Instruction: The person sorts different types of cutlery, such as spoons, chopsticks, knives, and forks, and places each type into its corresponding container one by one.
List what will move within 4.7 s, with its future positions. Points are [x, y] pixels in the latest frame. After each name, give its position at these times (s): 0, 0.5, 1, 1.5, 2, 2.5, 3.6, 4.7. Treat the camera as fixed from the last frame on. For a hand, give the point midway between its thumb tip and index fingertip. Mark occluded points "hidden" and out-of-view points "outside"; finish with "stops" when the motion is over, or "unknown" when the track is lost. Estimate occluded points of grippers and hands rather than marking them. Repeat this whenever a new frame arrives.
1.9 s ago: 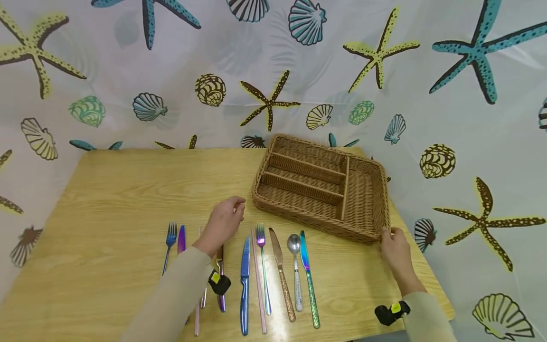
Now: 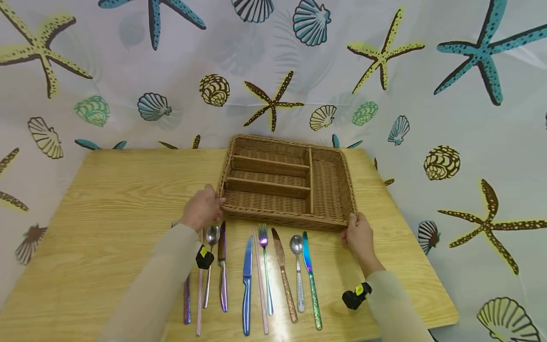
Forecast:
brown wicker cutlery tray: [287, 181] [265, 178] [252, 176] [248, 176] stops
left hand: [226, 199] [206, 200] [192, 201] [186, 199] stops
right hand: [347, 212] [329, 206] [319, 198] [312, 197] [312, 199] [310, 196] [310, 272] [310, 270]

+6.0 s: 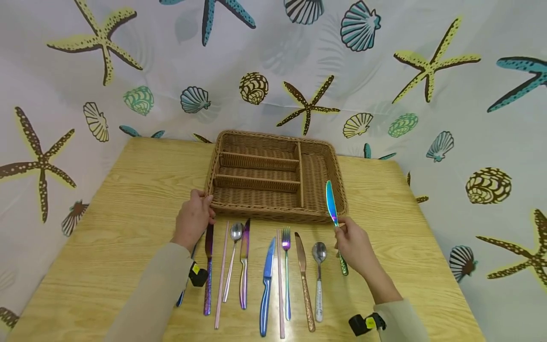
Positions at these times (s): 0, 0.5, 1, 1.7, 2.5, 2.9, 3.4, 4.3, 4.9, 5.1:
iridescent blue-green knife: [337, 227] [334, 199] [326, 189] [315, 185] stops
silver spoon with patterned handle: [319, 279] [319, 279] [319, 279] [319, 279] [319, 279] [319, 279] [319, 279] [321, 274] [328, 215] [309, 195]
right hand: [333, 221] [331, 198] [323, 190] [314, 191] [314, 191] [316, 193] [321, 245] [320, 274] [322, 217] [306, 200]

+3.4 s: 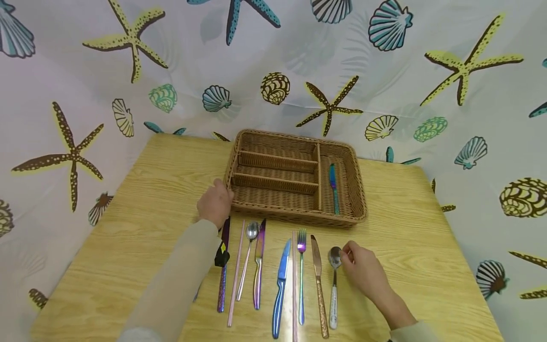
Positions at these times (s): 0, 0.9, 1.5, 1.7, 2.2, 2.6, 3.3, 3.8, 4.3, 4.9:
silver spoon with patterned handle: [334, 286] [337, 280] [347, 219] [328, 198] [292, 194] [282, 204] stops
right hand: [339, 250] [337, 280] [341, 222] [325, 202] [295, 197] [285, 204] [298, 195] [316, 240] [321, 287] [328, 284]

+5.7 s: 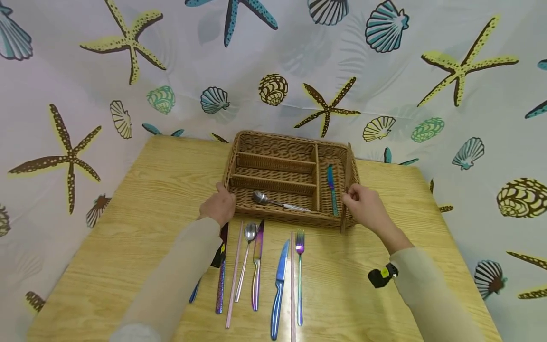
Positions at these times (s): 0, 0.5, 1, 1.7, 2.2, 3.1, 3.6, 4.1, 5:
copper knife: [346, 190] [340, 177] [336, 186] [330, 186] stops
iridescent purple fork: [300, 277] [300, 277] [300, 277] [300, 277] [300, 277] [300, 277] [306, 274] [307, 215] [297, 175]
right hand: [344, 198] [338, 186] [333, 196] [331, 196] [316, 225] [302, 262] [307, 259] [306, 208] [293, 176]

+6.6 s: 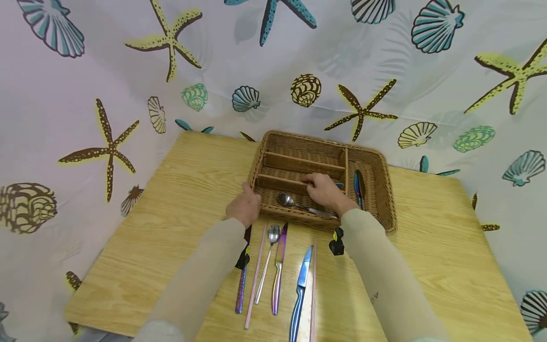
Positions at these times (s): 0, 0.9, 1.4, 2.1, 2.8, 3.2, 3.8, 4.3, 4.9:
pink chopstick: [314, 294] [314, 294] [314, 294] [314, 296] [328, 288] [325, 266] [328, 178] [319, 159] [313, 157]
right hand: [304, 181] [298, 181] [308, 205] [313, 293] [328, 299] [326, 278] [337, 192] [333, 165] [327, 159]

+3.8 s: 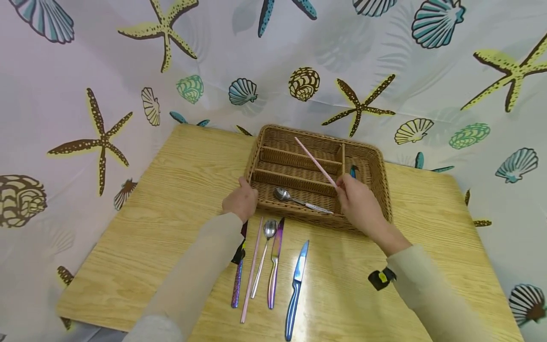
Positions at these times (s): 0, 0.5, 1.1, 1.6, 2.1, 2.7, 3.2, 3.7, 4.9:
pink chopstick: [326, 174] [316, 154] [310, 152] [300, 154] hidden hidden hidden hidden hidden
blue steak knife: [296, 289] [296, 289] [296, 289] [296, 289] [296, 289] [296, 289] [296, 289] [296, 288] [317, 282]
right hand: [334, 188] [331, 161] [325, 154] [315, 158] [311, 163] [310, 169] [313, 228] [293, 285] [321, 286]

